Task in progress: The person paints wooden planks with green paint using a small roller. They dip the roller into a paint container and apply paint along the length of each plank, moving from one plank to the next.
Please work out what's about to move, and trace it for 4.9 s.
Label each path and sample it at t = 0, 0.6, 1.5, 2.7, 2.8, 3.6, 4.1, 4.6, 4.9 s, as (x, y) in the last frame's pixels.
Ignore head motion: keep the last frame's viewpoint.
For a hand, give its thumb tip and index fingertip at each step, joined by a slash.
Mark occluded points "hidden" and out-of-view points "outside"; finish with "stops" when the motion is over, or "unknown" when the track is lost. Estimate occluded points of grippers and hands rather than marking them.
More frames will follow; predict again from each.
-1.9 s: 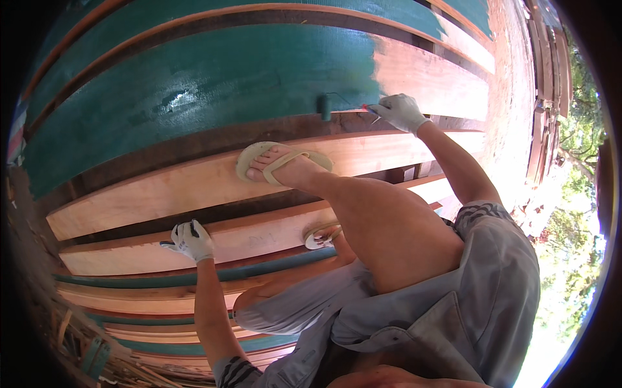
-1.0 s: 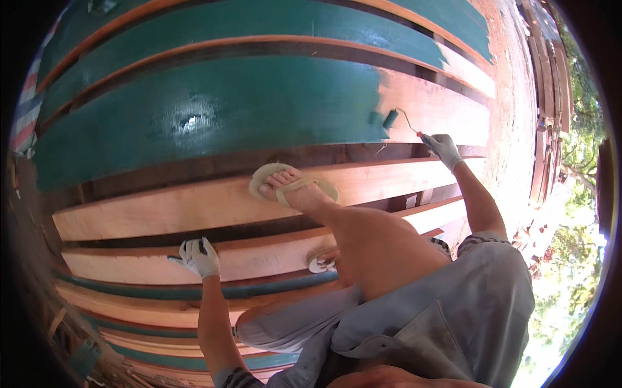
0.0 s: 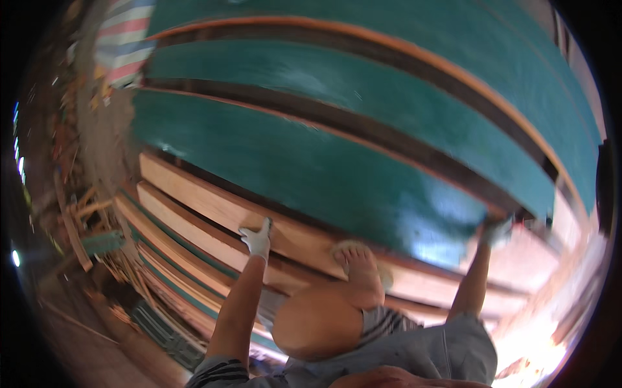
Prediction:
small paint roller with red handle: (530, 219) (507, 121) outside (275, 12) (270, 27) (259, 96) (273, 211) (228, 225) (231, 231)
green paint container: outside outside outside (234, 65) (229, 81) (222, 140) (215, 156) stops
left hand: (270, 220)/(240, 230) (232, 199)/(216, 212) (241, 193)/(222, 203) (237, 193)/(216, 204) (236, 192)/(216, 204) (232, 189)/(213, 201) (228, 274)/(214, 275) (243, 282)/(228, 285) (247, 284)/(231, 288)
right hand: (504, 212)/(508, 212) (483, 127)/(493, 120) outside (278, 43)/(288, 47) (272, 59)/(282, 62) (259, 123)/(263, 118) (278, 226)/(284, 225) (240, 237)/(248, 233) (245, 247)/(248, 243)

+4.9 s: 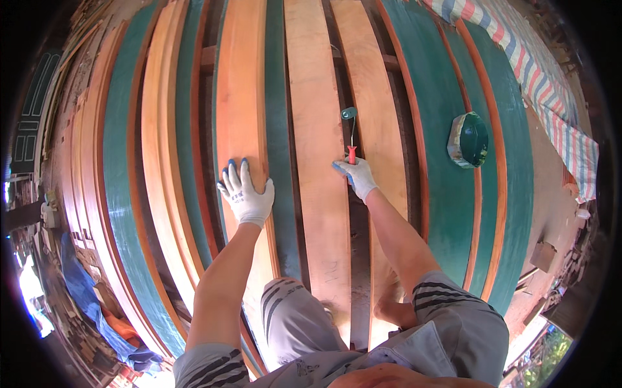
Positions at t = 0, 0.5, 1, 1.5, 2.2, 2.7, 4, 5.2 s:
small paint roller with red handle: (352, 142) (363, 150) (415, 125) (478, 157) (468, 162) (478, 161) (482, 171) (380, 87)
left hand: (267, 182)/(243, 161) (266, 190)/(243, 167) (272, 177)/(248, 156) (261, 185)/(238, 163) (250, 192)/(231, 172) (253, 190)/(234, 171) (250, 194)/(231, 174) (255, 187)/(233, 171)
right hand: (335, 162)/(340, 165) (341, 172)/(348, 174) (406, 155)/(406, 158) (481, 178)/(482, 178) (470, 177)/(474, 172) (485, 178)/(479, 179) (482, 191)/(474, 189) (390, 103)/(388, 113)

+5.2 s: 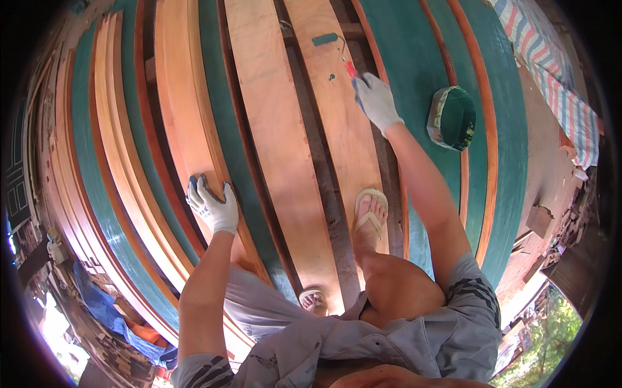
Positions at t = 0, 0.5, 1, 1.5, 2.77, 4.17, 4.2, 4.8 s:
small paint roller with red handle: (345, 60) (358, 113) (357, 115) outside outside outside outside outside
left hand: (225, 185)/(200, 175) (225, 181)/(201, 171) (225, 183)/(202, 172) (233, 197)/(211, 182) (209, 137)/(183, 124) (203, 147)/(186, 130) stops
right hand: (357, 78)/(357, 88) (365, 136)/(369, 142) (366, 136)/(368, 143) outside/(318, 2) outside/(306, 5) outside outside/(323, 2) (326, 3)/(334, 10)

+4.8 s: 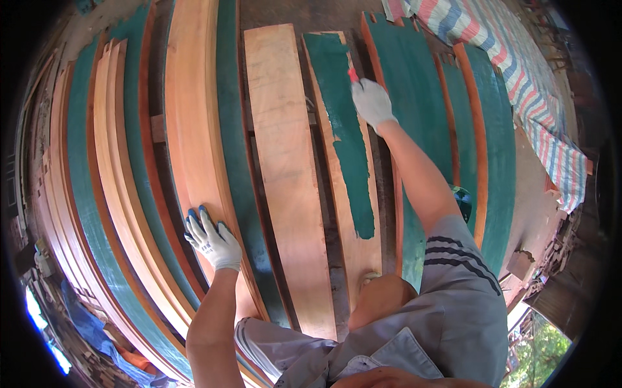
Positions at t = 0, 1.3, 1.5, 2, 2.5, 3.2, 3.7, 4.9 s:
small paint roller with red handle: (350, 66) (348, 54) (345, 42) (367, 133) (357, 104) (370, 212) (332, 85) (369, 239)
left hand: (218, 225)/(201, 208) (220, 228)/(202, 210) (219, 227)/(202, 209) (217, 226)/(200, 208) (214, 220)/(198, 203) (222, 235)/(203, 224) (241, 277)/(223, 266) (244, 268)/(227, 259)
right hand: (355, 86)/(360, 92) (350, 66)/(356, 75) (350, 53)/(355, 61) (369, 153)/(373, 158) (362, 123)/(365, 132) (373, 234)/(376, 233) (333, 100)/(335, 106) (369, 254)/(374, 255)

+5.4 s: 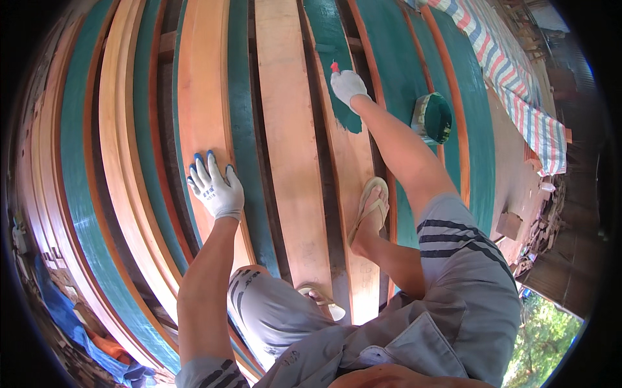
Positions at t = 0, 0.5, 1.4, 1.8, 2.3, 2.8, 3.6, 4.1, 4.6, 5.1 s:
small paint roller with red handle: (333, 61) (341, 91) (366, 178) (355, 77) (367, 153) (367, 154) (365, 202) (349, 135) (357, 189) (358, 183)
right hand: (335, 74)/(340, 80) (344, 105)/(349, 111) (368, 195)/(370, 201) (358, 91)/(359, 99) (371, 167)/(373, 174) (371, 171)/(374, 177) (365, 216)/(369, 221) (352, 156)/(356, 156) (357, 209)/(362, 211) (361, 205)/(362, 209)

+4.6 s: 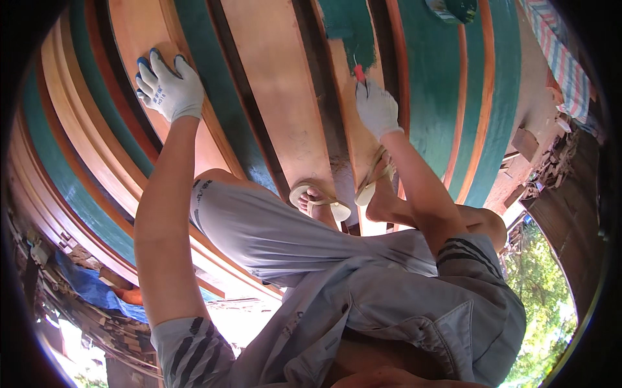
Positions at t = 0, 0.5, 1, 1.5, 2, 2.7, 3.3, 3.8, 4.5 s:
small paint roller with red handle: (356, 62) (357, 55) (381, 143) (381, 144) (376, 45) (380, 63) (364, 96) (374, 153) outside
left hand: (180, 57)/(153, 50) (178, 55)/(153, 47) (177, 58)/(150, 52) (173, 58)/(149, 51) (175, 56)/(150, 50) (177, 55)/(152, 48) (177, 56)/(152, 49) (177, 59)/(153, 53) (168, 45)/(142, 42)
right hand: (357, 86)/(364, 89) (362, 81)/(364, 86) (383, 161)/(386, 161) (383, 157)/(387, 155) (382, 66)/(383, 74) (385, 88)/(387, 93) (367, 122)/(371, 124) (378, 169)/(381, 170) outside

